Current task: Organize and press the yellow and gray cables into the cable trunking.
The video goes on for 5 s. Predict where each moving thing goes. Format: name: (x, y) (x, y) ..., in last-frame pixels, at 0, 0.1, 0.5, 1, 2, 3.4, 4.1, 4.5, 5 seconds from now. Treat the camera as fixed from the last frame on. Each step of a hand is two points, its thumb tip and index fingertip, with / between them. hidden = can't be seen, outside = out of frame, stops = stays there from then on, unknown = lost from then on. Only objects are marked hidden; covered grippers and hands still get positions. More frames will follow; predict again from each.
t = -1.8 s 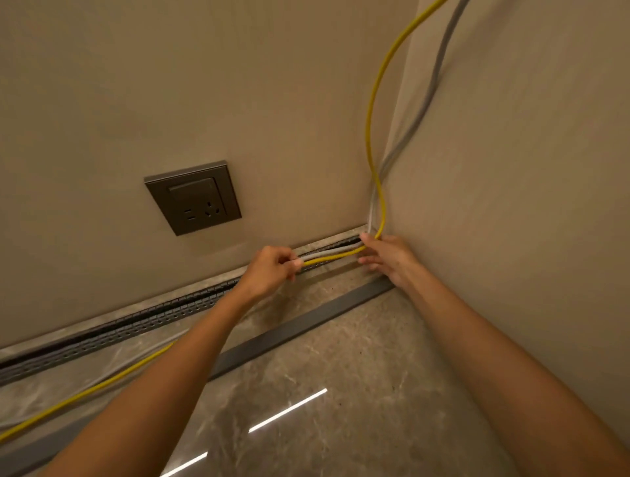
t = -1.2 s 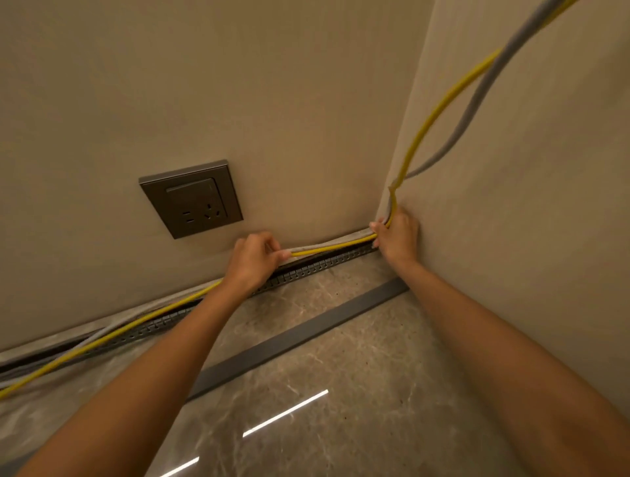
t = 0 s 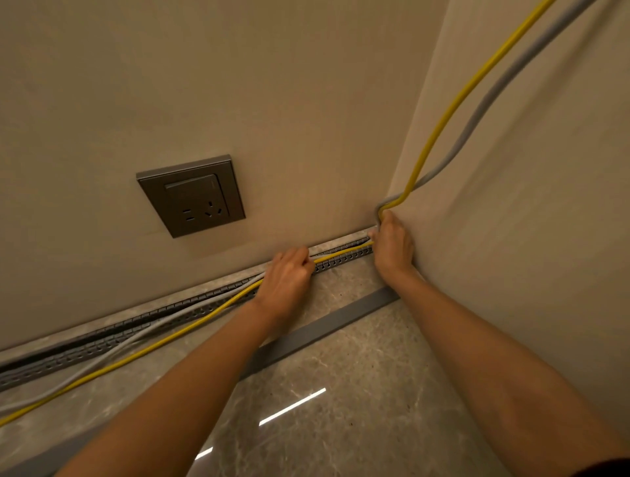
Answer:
yellow and gray cables: (340, 253) (340, 253) (343, 253) (338, 255) (303, 266) (294, 271) (301, 269) (331, 258) (313, 265)
left hand: (299, 284)/(300, 281) (308, 277)/(304, 283) (296, 299)/(301, 290) (304, 267)/(305, 264) (279, 261)/(277, 260) (273, 296)/(276, 289) (266, 285)/(271, 278) (268, 273)/(271, 269) (264, 278)/(269, 270)
right hand: (377, 228)/(383, 221) (376, 228)/(382, 223) (390, 245)/(389, 235) (359, 266)/(368, 225) (325, 271)/(322, 258) (312, 284)/(307, 262) (325, 276)/(323, 260) (381, 267)/(368, 240) (367, 261)/(368, 242)

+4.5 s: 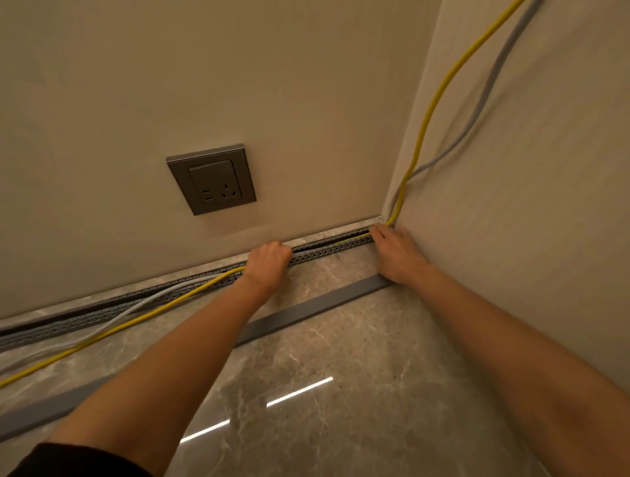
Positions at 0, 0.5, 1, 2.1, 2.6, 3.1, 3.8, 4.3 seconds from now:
yellow and gray cables: (335, 243) (317, 249) (274, 261) (213, 277) (218, 278) (232, 274) (175, 288) (144, 296)
left hand: (276, 254)/(280, 251) (272, 257)/(278, 252) (238, 269)/(243, 261) (181, 279)/(185, 274) (193, 283)/(193, 282) (193, 281)/(198, 278) (142, 294)/(138, 292) (112, 299)/(117, 295)
right hand: (381, 253)/(370, 228) (368, 247)/(371, 231) (314, 258)/(312, 245) (233, 293)/(232, 267) (234, 292)/(234, 269) (259, 274)/(261, 264) (228, 283)/(228, 272) (180, 307)/(168, 288)

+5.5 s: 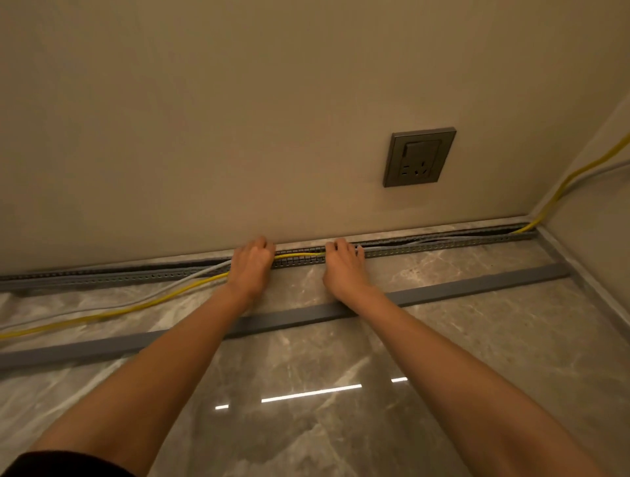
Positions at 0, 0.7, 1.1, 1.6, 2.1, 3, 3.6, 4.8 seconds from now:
yellow and gray cables: (300, 255) (251, 258) (255, 258) (262, 261) (280, 262) (234, 266) (185, 269) (201, 272)
left hand: (260, 256)/(268, 249) (218, 256)/(226, 250) (226, 255)/(231, 253) (238, 261)/(242, 259) (247, 264)/(254, 255) (185, 269)/(198, 256) (131, 317)/(147, 291) (164, 272)/(174, 267)
right hand: (332, 267)/(329, 244) (274, 266)/(270, 256) (269, 278)/(270, 251) (270, 267)/(272, 257) (301, 264)/(301, 255) (266, 267)/(264, 255) (203, 266)/(205, 270) (217, 271)/(226, 262)

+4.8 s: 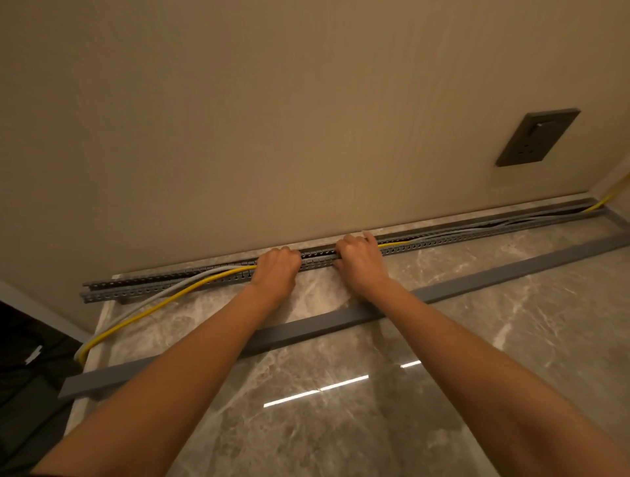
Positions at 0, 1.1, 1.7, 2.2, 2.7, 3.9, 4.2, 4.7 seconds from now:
yellow and gray cables: (320, 259) (297, 259) (230, 268) (237, 269) (239, 272) (151, 287) (141, 292) (139, 278)
left hand: (287, 261)/(289, 255) (246, 285)/(258, 273) (192, 295)/(191, 289) (190, 305)/(198, 291) (202, 318)/(207, 302) (122, 278)/(121, 298) (105, 300)/(90, 329) (98, 270)/(81, 284)
right hand: (337, 256)/(338, 248) (327, 257)/(323, 252) (267, 265)/(260, 260) (264, 267)/(257, 264) (262, 279)/(258, 269) (165, 285)/(164, 270) (181, 278)/(171, 271) (189, 285)/(175, 284)

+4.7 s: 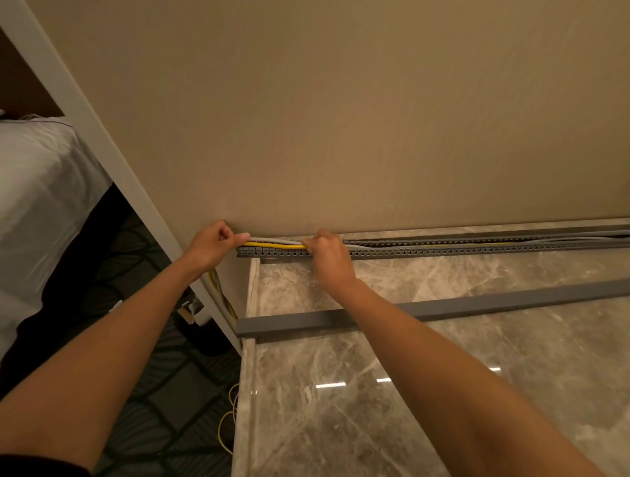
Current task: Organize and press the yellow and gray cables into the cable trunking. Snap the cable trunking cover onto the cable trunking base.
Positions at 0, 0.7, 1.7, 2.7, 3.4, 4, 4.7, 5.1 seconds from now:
yellow and gray cables: (281, 244) (296, 244) (412, 242) (436, 247) (404, 245) (459, 243) stops
gray trunking cover strip: (438, 309) (438, 309) (438, 309) (438, 309) (438, 309) (404, 292) (441, 285) (437, 280)
left hand: (247, 233)/(235, 243) (275, 250)/(277, 236) (286, 252)/(294, 244) (372, 245)/(373, 239) (469, 242)/(459, 236) (597, 306)/(576, 284) outside outside
right hand: (324, 256)/(308, 254) (322, 276)/(310, 257) (337, 271)/(333, 244) (420, 269)/(410, 240) (548, 267)/(520, 246) outside outside outside

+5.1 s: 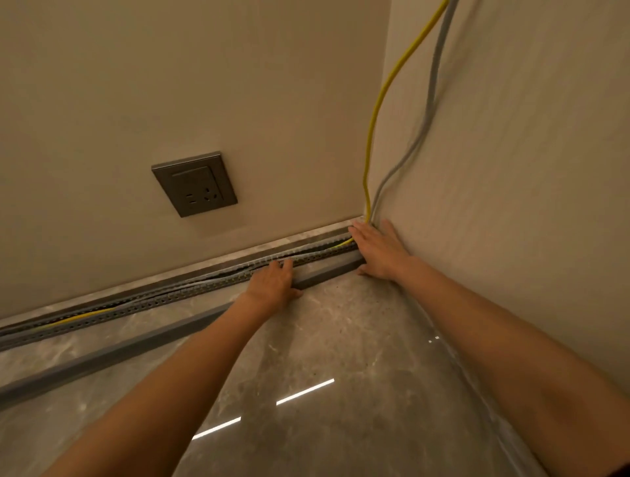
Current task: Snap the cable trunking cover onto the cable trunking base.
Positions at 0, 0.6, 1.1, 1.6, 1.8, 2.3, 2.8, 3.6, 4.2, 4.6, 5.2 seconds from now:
gray trunking cover strip: (192, 325) (206, 307) (209, 308) (214, 297) (210, 295) (209, 288) (217, 282) (220, 288) (221, 289) (213, 290) (188, 296)
slotted gray trunking base: (187, 287) (187, 287) (187, 287) (187, 287) (187, 287) (187, 287) (210, 282) (213, 286) (214, 287) (208, 287) (192, 291)
left hand: (300, 289)/(288, 259) (317, 260)/(318, 245) (322, 268)/(318, 250) (323, 254)/(319, 252) (319, 252)/(317, 244) (323, 249)/(320, 230) (327, 246)/(327, 238) (335, 253)/(328, 239) (335, 250)/(330, 247) (325, 259)/(318, 251) (280, 270)/(274, 263)
right hand: (356, 267)/(352, 221) (369, 246)/(357, 228) (369, 255)/(354, 225) (366, 258)/(355, 230) (366, 242)/(357, 232) (360, 241)/(357, 234) (371, 276)/(371, 260) (358, 248)/(355, 237) (360, 250)/(357, 242) (357, 249)/(355, 237) (297, 267)/(299, 248)

